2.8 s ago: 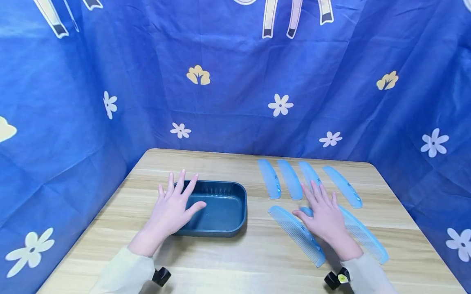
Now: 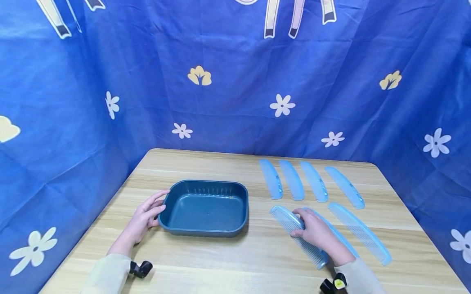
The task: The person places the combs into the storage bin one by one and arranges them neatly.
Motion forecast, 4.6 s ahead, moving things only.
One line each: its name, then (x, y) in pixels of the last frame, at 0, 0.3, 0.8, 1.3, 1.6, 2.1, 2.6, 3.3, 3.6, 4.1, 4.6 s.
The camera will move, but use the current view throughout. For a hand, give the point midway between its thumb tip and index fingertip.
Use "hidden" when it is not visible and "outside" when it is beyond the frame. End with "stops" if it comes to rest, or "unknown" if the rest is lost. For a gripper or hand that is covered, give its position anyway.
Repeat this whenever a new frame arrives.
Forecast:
light blue plastic comb: (298, 236) (297, 237) (295, 233) (290, 227) (287, 222) (282, 217) (272, 212) (257, 206) (250, 205) (240, 200) (228, 193)
right hand: (279, 223) (280, 221) (279, 216) (276, 210) (273, 207) (268, 203) (259, 198) (244, 192) (237, 190) (227, 187) (215, 179)

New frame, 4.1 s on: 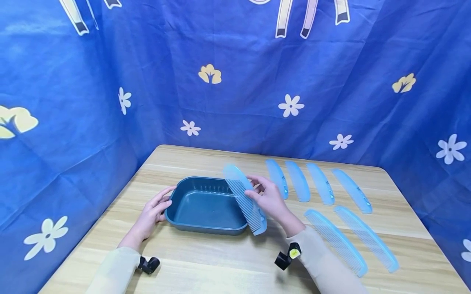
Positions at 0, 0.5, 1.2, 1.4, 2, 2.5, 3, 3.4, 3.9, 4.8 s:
light blue plastic comb: (246, 198) (234, 191) (219, 197) (215, 201) (210, 212) (210, 217) stops
right hand: (233, 185) (222, 176) (206, 187) (202, 192) (194, 206) (195, 210) (198, 199) (208, 196) (226, 192) (252, 176)

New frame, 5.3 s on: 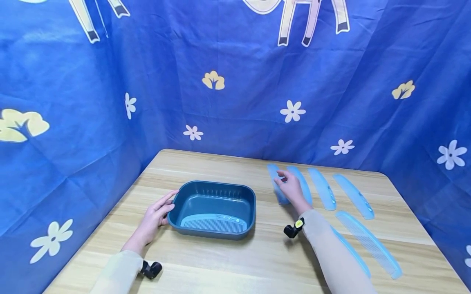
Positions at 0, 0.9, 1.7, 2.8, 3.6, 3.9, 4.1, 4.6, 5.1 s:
light blue plastic comb: (278, 183) (278, 183) (278, 185) (273, 182) (268, 178) (265, 176) (263, 173) (256, 171) (246, 174)
right hand: (264, 175) (267, 178) (266, 180) (266, 173) (260, 168) (257, 167) (256, 164) (249, 162) (238, 165)

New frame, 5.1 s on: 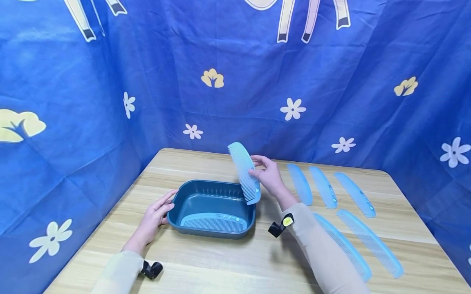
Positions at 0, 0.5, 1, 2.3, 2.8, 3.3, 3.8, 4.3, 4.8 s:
light blue plastic comb: (246, 172) (234, 179) (224, 192) (218, 207) stops
right hand: (237, 164) (224, 171) (213, 184) (212, 199) (211, 194) (219, 190) (233, 190) (247, 194) (261, 201)

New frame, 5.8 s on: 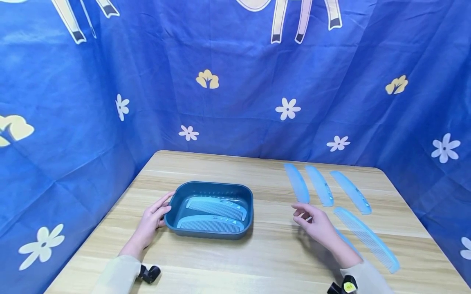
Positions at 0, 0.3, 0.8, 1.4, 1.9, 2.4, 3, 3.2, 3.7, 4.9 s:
light blue plastic comb: (343, 239) (343, 239) (343, 239) (343, 239) (336, 240) (336, 240) (336, 242) (337, 244) (330, 243) (311, 226)
right hand: (281, 213) (289, 216) (303, 223) (320, 231) (320, 235) (321, 234) (320, 236) (320, 236) (317, 232) (301, 213)

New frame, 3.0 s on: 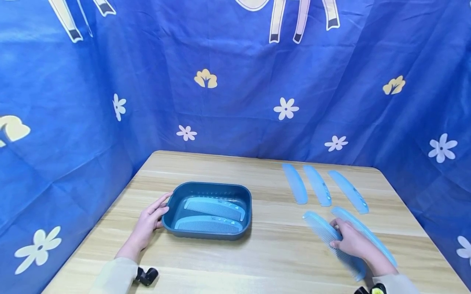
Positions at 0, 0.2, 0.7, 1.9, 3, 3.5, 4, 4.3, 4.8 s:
light blue plastic comb: (335, 243) (335, 245) (328, 243) (310, 226) (286, 211) (277, 207) (269, 204) (261, 203) (249, 198)
right hand: (318, 235) (319, 236) (315, 232) (300, 213) (277, 200) (268, 196) (260, 193) (252, 192) (239, 189)

